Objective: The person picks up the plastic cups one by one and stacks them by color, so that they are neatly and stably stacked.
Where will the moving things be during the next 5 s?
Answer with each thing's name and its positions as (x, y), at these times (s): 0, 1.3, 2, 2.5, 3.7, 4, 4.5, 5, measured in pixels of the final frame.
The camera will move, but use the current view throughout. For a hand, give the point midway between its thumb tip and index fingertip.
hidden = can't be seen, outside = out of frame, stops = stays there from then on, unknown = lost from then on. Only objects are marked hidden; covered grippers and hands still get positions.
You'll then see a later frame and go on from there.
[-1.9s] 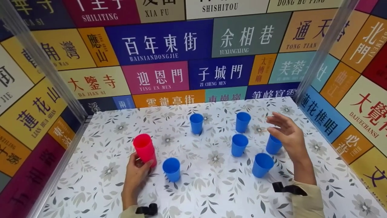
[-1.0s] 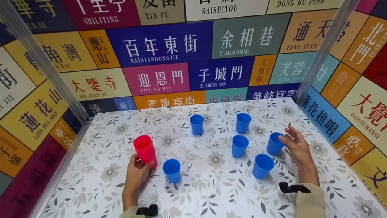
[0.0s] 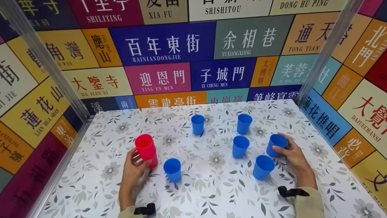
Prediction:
blue plastic cup: (173, 170) (173, 170) (173, 170) (173, 170) (196, 155) (209, 148) (240, 141) (268, 120)
left hand: (149, 150) (174, 145) (175, 157) (175, 162) (201, 147) (214, 139) (245, 131) (273, 110)

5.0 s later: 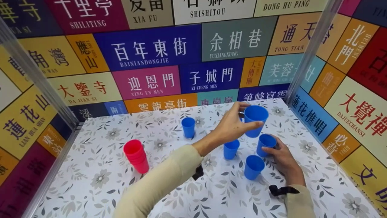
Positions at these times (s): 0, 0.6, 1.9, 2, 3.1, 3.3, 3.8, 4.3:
blue plastic cup: (255, 121) (268, 123) (268, 140) stops
left hand: (259, 111) (272, 113) (269, 132) (269, 133) (262, 152) (260, 155) (257, 159) (261, 160)

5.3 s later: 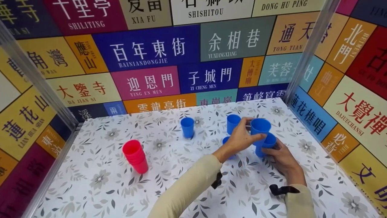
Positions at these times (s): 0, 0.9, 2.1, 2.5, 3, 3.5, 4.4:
blue plastic cup: (260, 131) (265, 127) (268, 139) stops
blue plastic cup: (228, 147) (228, 147) (228, 147) (228, 147) (228, 147) (230, 148) (235, 139)
left hand: (263, 124) (269, 120) (261, 126) (247, 127) (236, 136) (233, 139) (239, 133)

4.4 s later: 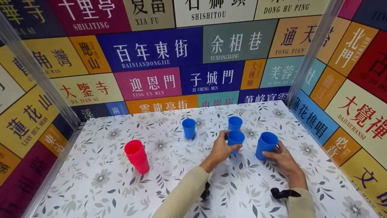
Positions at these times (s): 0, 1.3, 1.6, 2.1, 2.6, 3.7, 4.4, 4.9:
blue plastic cup: (236, 141) (267, 125) (269, 128) (271, 130) (269, 138) stops
left hand: (240, 135) (271, 118) (273, 121) (275, 123) (265, 122) (202, 113) (193, 120) (193, 121)

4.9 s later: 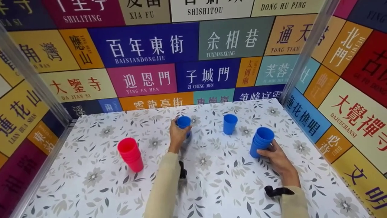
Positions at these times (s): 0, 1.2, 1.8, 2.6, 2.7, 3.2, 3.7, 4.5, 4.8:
blue plastic cup: (184, 125) (203, 118) (221, 115) (254, 118) (257, 119) (261, 120) (265, 122) (265, 133) (264, 132)
left hand: (188, 119) (208, 111) (226, 108) (259, 110) (262, 110) (266, 111) (270, 114) (270, 123) (263, 120)

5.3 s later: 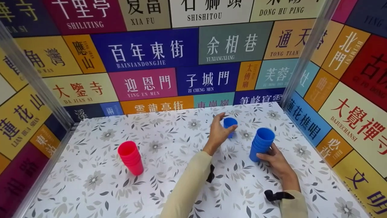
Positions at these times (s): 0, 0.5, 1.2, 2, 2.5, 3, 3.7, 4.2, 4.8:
blue plastic cup: (230, 127) (230, 127) (230, 125) (232, 125) (235, 123) (236, 117) (247, 115) (257, 122) (271, 127)
left hand: (234, 116) (230, 118) (231, 122) (234, 122) (238, 119) (239, 111) (253, 108) (264, 114) (274, 117)

